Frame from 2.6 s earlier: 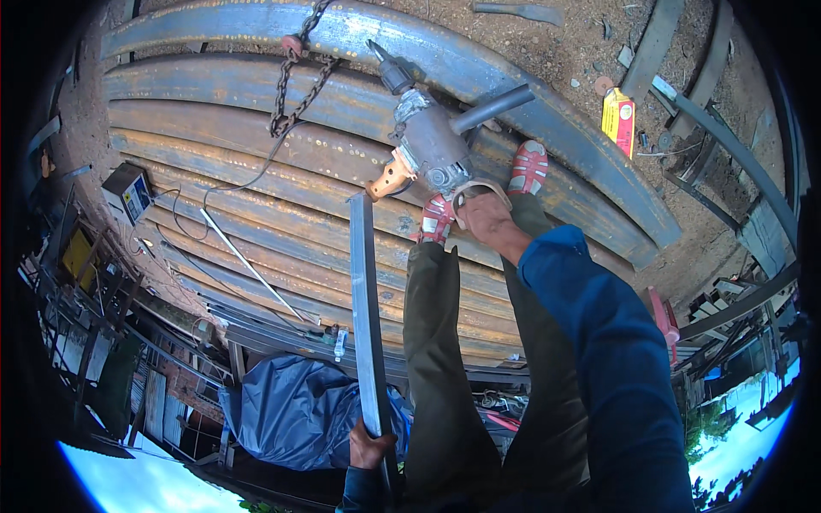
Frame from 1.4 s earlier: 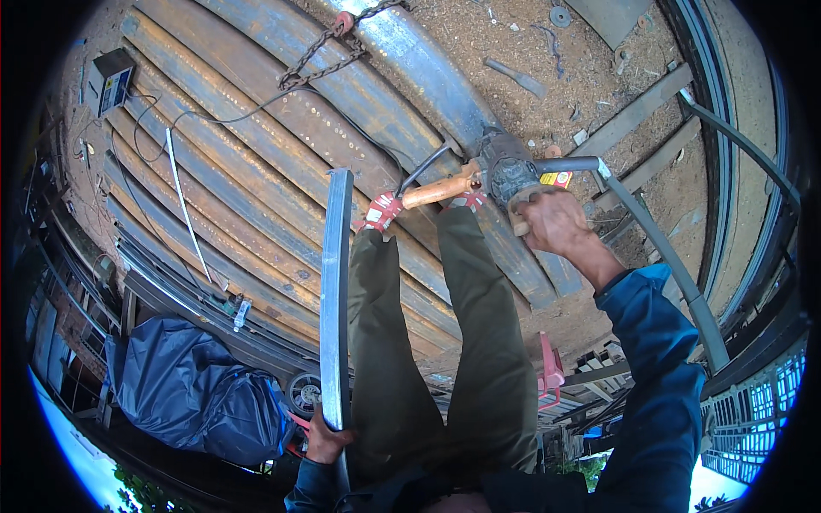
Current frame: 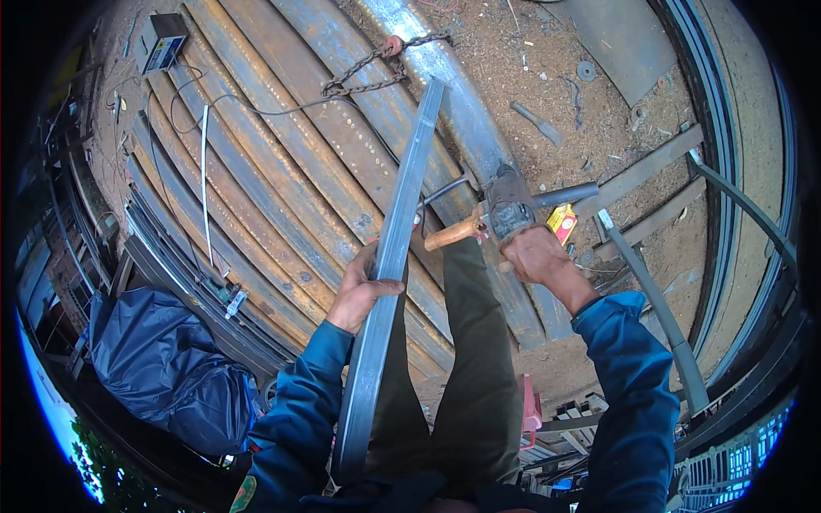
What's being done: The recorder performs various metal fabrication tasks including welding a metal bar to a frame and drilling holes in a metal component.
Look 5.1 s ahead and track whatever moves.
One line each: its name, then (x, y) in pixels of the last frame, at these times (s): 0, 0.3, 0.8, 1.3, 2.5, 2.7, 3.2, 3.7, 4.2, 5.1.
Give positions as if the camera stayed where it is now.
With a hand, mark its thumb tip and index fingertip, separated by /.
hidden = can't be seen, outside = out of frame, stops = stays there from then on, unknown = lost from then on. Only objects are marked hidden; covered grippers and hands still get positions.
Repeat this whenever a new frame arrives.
large electric drill with side handles: (509, 205) (507, 209) (514, 210) (529, 202) (523, 198) (526, 192) (522, 180) (521, 176) (525, 192) (523, 185)
rectangular galvanized steel tube: (389, 269) (398, 261) (463, 256) (356, 177) (441, 116) (461, 125) (444, 105) (461, 117) (470, 133) (463, 117)
left hand: (401, 286)/(387, 240) (416, 249)/(405, 209) (479, 252)/(472, 235) (372, 174)/(363, 171) (426, 71)/(427, 74) (454, 89)/(454, 89) (515, 159)/(504, 161) (520, 173)/(507, 167) (532, 188)/(518, 183) (507, 139)/(500, 138)
right hand: (520, 260)/(518, 258) (506, 259)/(508, 262) (528, 251)/(520, 247) (541, 252)/(533, 236) (546, 275)/(541, 268) (539, 262)/(538, 250) (532, 243)/(531, 233) (526, 247)/(526, 225) (558, 228)/(556, 227) (548, 220)/(546, 219)

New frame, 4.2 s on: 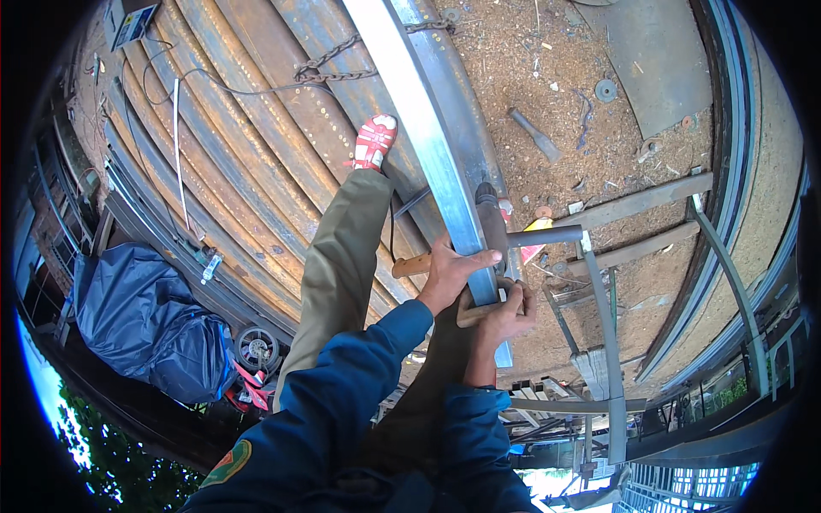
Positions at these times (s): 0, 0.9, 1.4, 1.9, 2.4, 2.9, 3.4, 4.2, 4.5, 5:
large electric drill with side handles: (494, 237) (492, 232) (503, 237) (473, 248) (500, 236) (493, 232) (491, 217) (492, 230) stops
rectangular galvanized steel tube: (443, 173) (435, 165) (473, 159) (494, 149) (462, 151) (443, 165) (438, 167) (442, 216) (445, 225) (442, 218)
rusty chain with red hook: (340, 60) (340, 60) (340, 60) (372, 48) outside outside (428, 42) stops
left hand: (497, 254)/(485, 239) (480, 205)/(474, 196) (410, 166)/(417, 140) (336, 69)/(331, 66) outside (412, 3)/outside (398, 112)/(396, 109) (454, 201)/(452, 181) (454, 206)/(453, 183) (438, 222)/(453, 184)
right hand: (518, 287)/(518, 281) (509, 278)/(508, 273) (523, 286)/(522, 280) (534, 304)/(524, 297) (522, 284)/(520, 277) (514, 284)/(513, 278) (507, 263)/(509, 260) (511, 272)/(508, 267) (485, 282)/(509, 269) (467, 302)/(501, 287)

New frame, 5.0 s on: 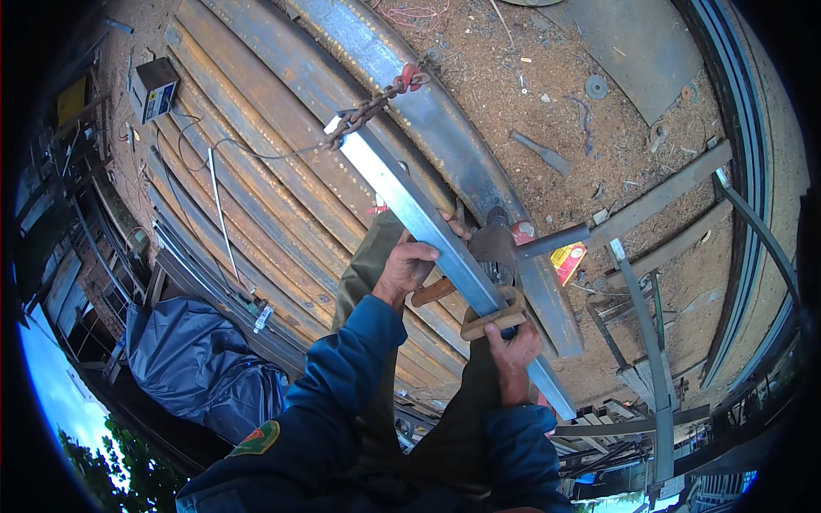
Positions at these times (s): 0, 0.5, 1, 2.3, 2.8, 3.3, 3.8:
rectangular galvanized steel tube: (443, 246) (414, 233) (430, 221) (444, 260) (431, 226) (430, 223) (440, 211)
left hand: (432, 250)/(445, 213) (379, 108)/(373, 106) (389, 123)/(390, 119) (453, 326)/(456, 282) (515, 313)/(454, 267) (507, 308)/(448, 268) (494, 298)/(435, 255)
right hand: (481, 325)/(519, 307) (485, 339)/(511, 314) (489, 342)/(525, 317) (469, 324)/(508, 306) (496, 326)/(510, 302) (485, 325)/(506, 302) (496, 339)/(516, 330)

